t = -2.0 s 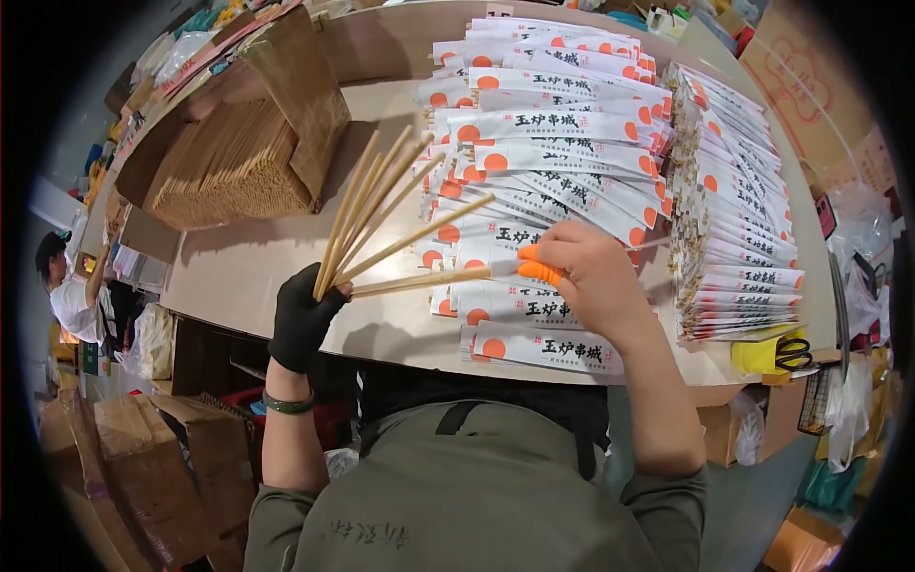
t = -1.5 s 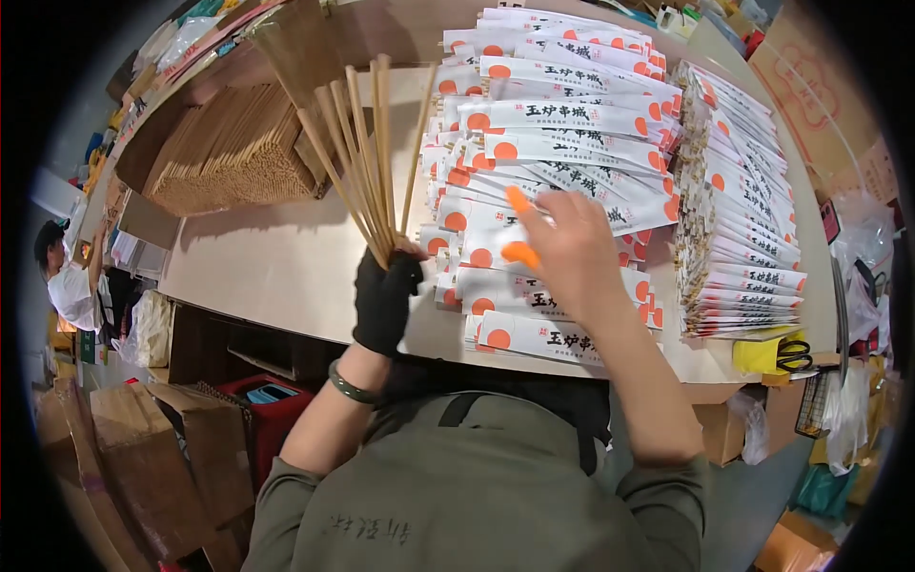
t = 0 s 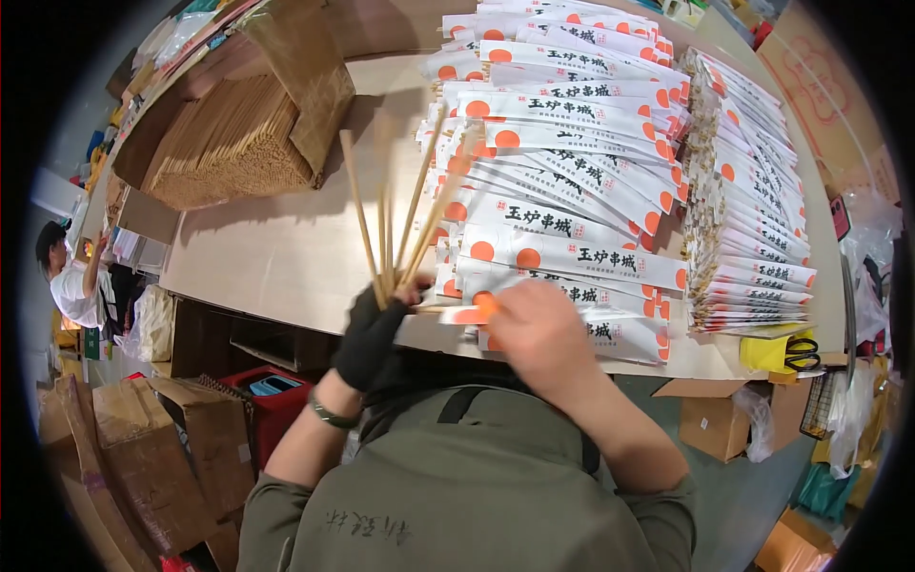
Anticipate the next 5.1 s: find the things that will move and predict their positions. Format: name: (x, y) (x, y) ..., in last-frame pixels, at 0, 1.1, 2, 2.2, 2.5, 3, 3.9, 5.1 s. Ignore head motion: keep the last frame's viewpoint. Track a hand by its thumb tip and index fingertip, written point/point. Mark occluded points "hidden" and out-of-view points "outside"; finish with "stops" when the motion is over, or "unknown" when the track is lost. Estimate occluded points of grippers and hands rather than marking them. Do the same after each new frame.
small bunch of bamboo chopsticks: (393, 222) (377, 266) (400, 200) (388, 206) (424, 242) (389, 252) (358, 232) (440, 308)
white printed chopstick sleeve: (536, 315) (579, 230) (579, 230) (579, 230) (579, 230) (579, 230) (579, 230) hidden
white printed chopstick sleeve: (593, 336) (569, 292) (568, 250) (568, 250) (568, 250) (568, 250) (568, 250) hidden
white printed chopstick sleeve: hidden (571, 338) (571, 338) (571, 338) (582, 340) (579, 338) (534, 331) (573, 254)
white printed chopstick sleeve: hidden hidden hidden hidden hidden hidden (577, 348) (567, 299)
left hand: (409, 296)/(420, 289) (374, 319)/(376, 320) (382, 262)/(383, 259) (378, 264)/(384, 259) (375, 275)/(375, 269) (379, 307)/(384, 302) (415, 305)/(439, 300) (364, 328)/(367, 324)
right hand: (492, 337)/(489, 313) (548, 309)/(563, 309) (527, 357)/(524, 303) (526, 360)/(515, 332) (536, 367)/(524, 348) (535, 361)/(528, 345) (480, 337)/(482, 320) (551, 316)/(569, 319)

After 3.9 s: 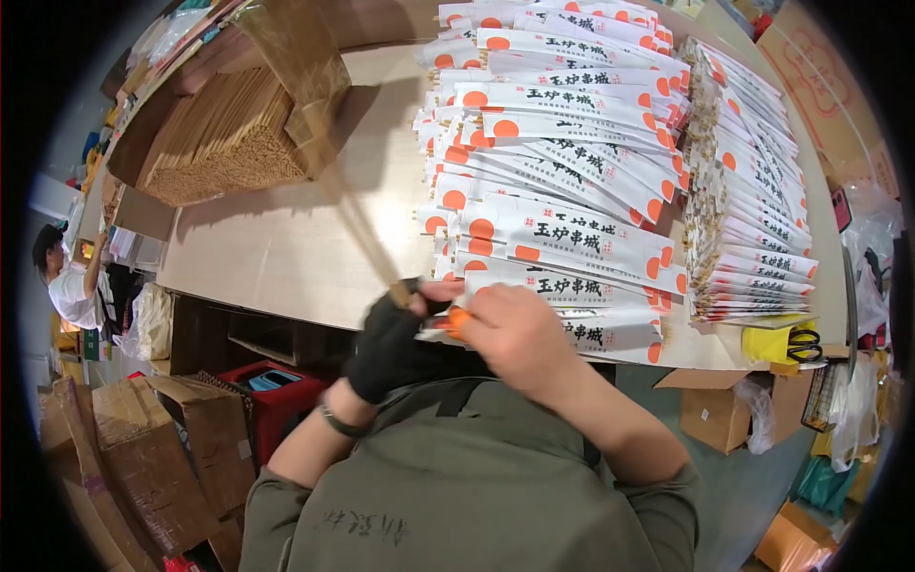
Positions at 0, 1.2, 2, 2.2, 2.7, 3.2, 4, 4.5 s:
small bunch of bamboo chopsticks: (357, 222) (441, 298) hidden hidden hidden hidden hidden hidden
large bunch of bamboo chopsticks: hidden hidden hidden hidden hidden (282, 146) (390, 200) (379, 209)
white printed chopstick sleeve: (536, 320) (575, 243) hidden hidden hidden hidden hidden hidden
white printed chopstick sleeve: (579, 337) (569, 288) (568, 235) hidden hidden hidden hidden (559, 206)
left hand: (415, 295)/(439, 290) (364, 319)/(367, 315) (295, 181)/(275, 161) (243, 115)/(222, 115) (289, 120)/(275, 117) (323, 181)/(323, 174) (440, 300)/(442, 280) (418, 289)/(420, 275)
right hand: (482, 327)/(483, 310) (552, 306)/(571, 309) (542, 265)/(545, 211) (549, 253)/(550, 202) (545, 247)/(544, 203) (543, 245)/(545, 196) (404, 218)/(430, 165) (520, 353)/(515, 330)

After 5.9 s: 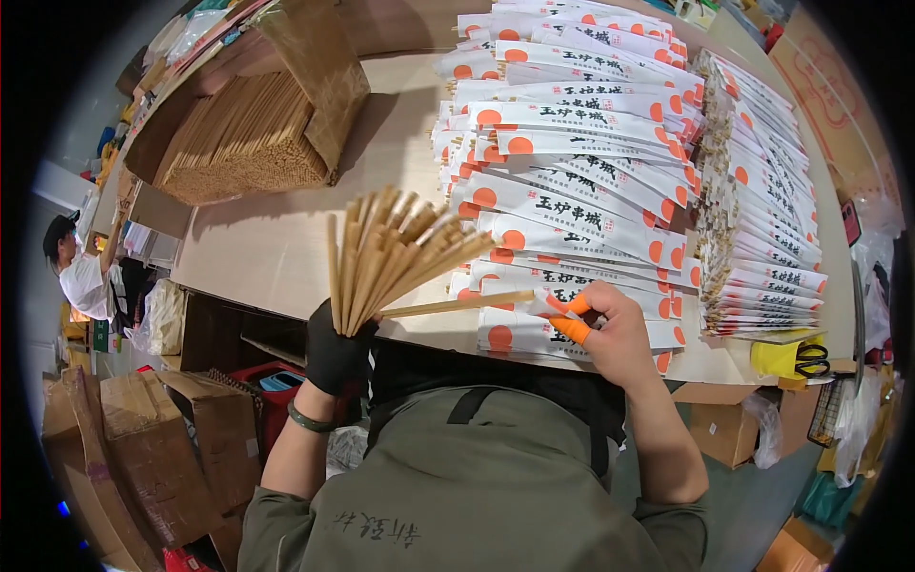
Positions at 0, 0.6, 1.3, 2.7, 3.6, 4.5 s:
large bunch of bamboo chopsticks: (379, 265) (398, 197) (430, 247) (406, 216) (383, 252) (376, 206)
white printed chopstick sleeve: (575, 307) (607, 251) hidden (605, 254) stops
white printed chopstick sleeve: (572, 337) (572, 337) (572, 337) (585, 340) (570, 297) (588, 244)
left hand: (375, 315)/(366, 301) (447, 299)/(447, 295) (447, 352)/(458, 331) (433, 303)/(433, 302) (372, 325)/(370, 313) (407, 290)/(408, 285)
right hand: (558, 322)/(568, 319) (553, 272)/(559, 237) (493, 206)/(476, 179) (539, 355)/(533, 340) (553, 311)/(566, 308) (543, 358)/(534, 342)

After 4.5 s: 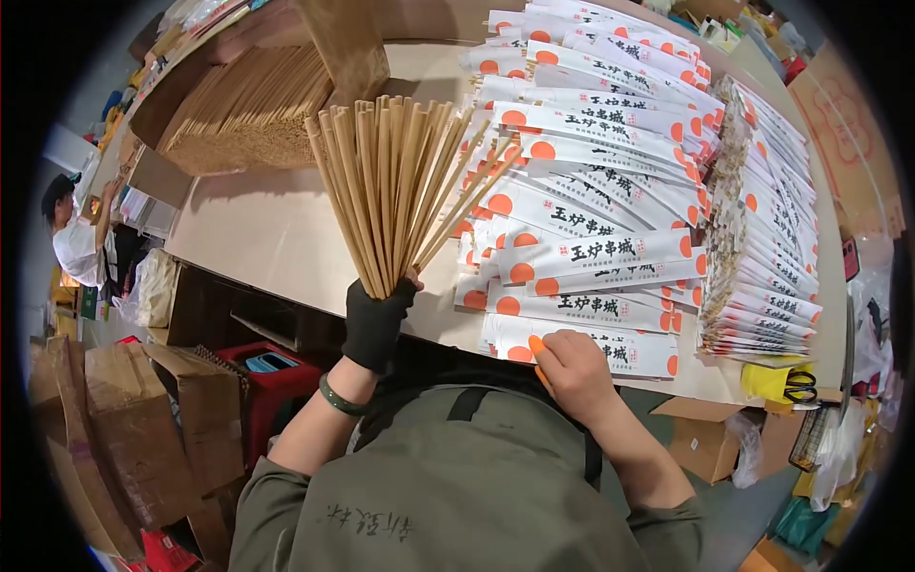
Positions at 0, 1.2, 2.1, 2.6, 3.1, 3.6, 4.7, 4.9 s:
large bunch of bamboo chopsticks: (389, 193) (416, 163) (397, 224) (414, 239) (400, 191) (412, 225) (348, 247) (332, 249)
white printed chopstick sleeve: (589, 349) (599, 246) (609, 247) (609, 247) hidden hidden hidden hidden
white printed chopstick sleeve: hidden (578, 346) (579, 311) (594, 330) (635, 184) (646, 192) stops
left hand: (412, 282)/(413, 277) (445, 266)/(445, 264) (395, 298)/(383, 289) (390, 308)/(383, 295) (432, 287)/(429, 290) (427, 312)/(424, 302) (387, 335)/(391, 349) (369, 343)/(376, 369)
right hand: (542, 362)/(536, 345) (540, 298)/(542, 276) (558, 327)/(573, 321) (557, 337)/(565, 322) (558, 278)/(567, 260) (548, 272)/(549, 256) (529, 362)/(526, 340) (529, 362)/(528, 338)

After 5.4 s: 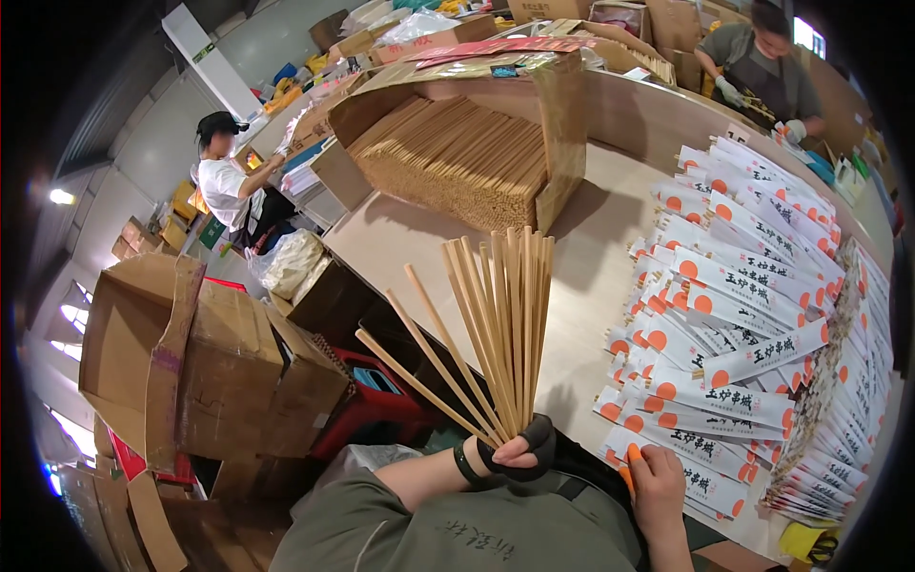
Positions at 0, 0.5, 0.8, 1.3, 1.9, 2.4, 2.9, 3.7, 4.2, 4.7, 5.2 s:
large bunch of bamboo chopsticks: (500, 332) (579, 320) (589, 331) (590, 333) (575, 336) (563, 332) (570, 338) (577, 304) (560, 326) (599, 306) (580, 304)
white printed chopstick sleeve: (679, 475) (676, 475) (677, 473) (681, 474) (681, 467) (688, 442) (699, 460) (725, 376) (725, 376) (725, 376) hidden
white printed chopstick sleeve: hidden hidden hidden hidden hidden hidden hidden (676, 478) (680, 442) (678, 456) (741, 376)
left hand: (504, 421)/(490, 457) (563, 399)/(559, 392) (565, 405)/(562, 396) (567, 409)/(562, 405) (547, 411)/(545, 401) (521, 407)/(522, 398) (516, 404)/(518, 393) (569, 382)/(562, 377) (525, 393)/(525, 383) (574, 393)/(578, 384) (568, 376)/(563, 376)
right hand: (628, 472)/(637, 454) (626, 476)/(635, 456) (625, 474)/(634, 457) (634, 475)/(637, 456) (649, 458)/(659, 453) (666, 448)/(676, 446) (662, 460)/(668, 447) (633, 477)/(638, 464) (671, 450)/(682, 448) (621, 453)/(631, 431) (633, 480)/(640, 466)

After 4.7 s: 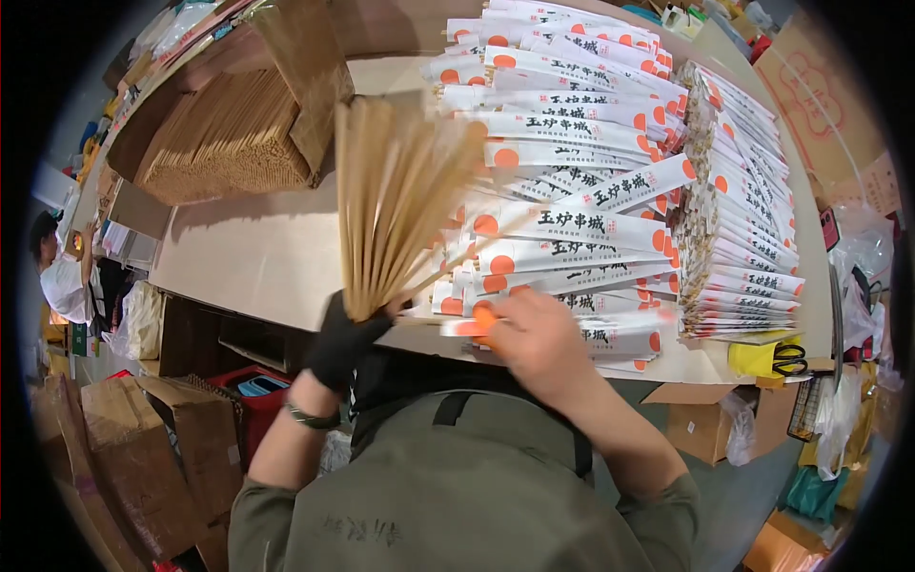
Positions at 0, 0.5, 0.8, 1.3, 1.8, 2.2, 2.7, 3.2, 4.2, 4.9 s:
large bunch of bamboo chopsticks: (389, 207) (377, 215) (370, 231) (389, 271) (449, 204) (469, 114) (425, 138) (410, 168) (369, 235) (383, 268)
loose pile of sleeved chopsticks: (560, 154) (560, 154) (560, 154) (560, 154) (560, 149) (563, 100) (568, 118) (553, 158) stops
white printed chopstick sleeve: (558, 323) (593, 218) (593, 218) (593, 218) hidden hidden hidden hidden hidden hidden
white printed chopstick sleeve: hidden (570, 344) (570, 346) (580, 326) hidden hidden hidden hidden hidden hidden
white printed chopstick sleeve: hidden hidden hidden (570, 350) (570, 350) (570, 350) (570, 350) (569, 356) (562, 352) (582, 324)
left hand: (402, 307)/(407, 295) (396, 291)/(394, 294) (376, 312)/(380, 317) (370, 326)/(362, 319) (464, 280)/(466, 277) (472, 187)/(467, 178) (439, 213)/(436, 214) (422, 247)/(421, 253) (381, 312)/(377, 308) (362, 332)/(354, 321)
right hand: (485, 346)/(481, 319) (523, 366)/(521, 349) (522, 363)/(525, 351) (530, 333)/(536, 320) (539, 278)/(547, 225) (518, 190)/(525, 145) (531, 240)/(541, 215) (514, 370)/(508, 345) (521, 361)/(523, 348) (537, 336)/(545, 321)

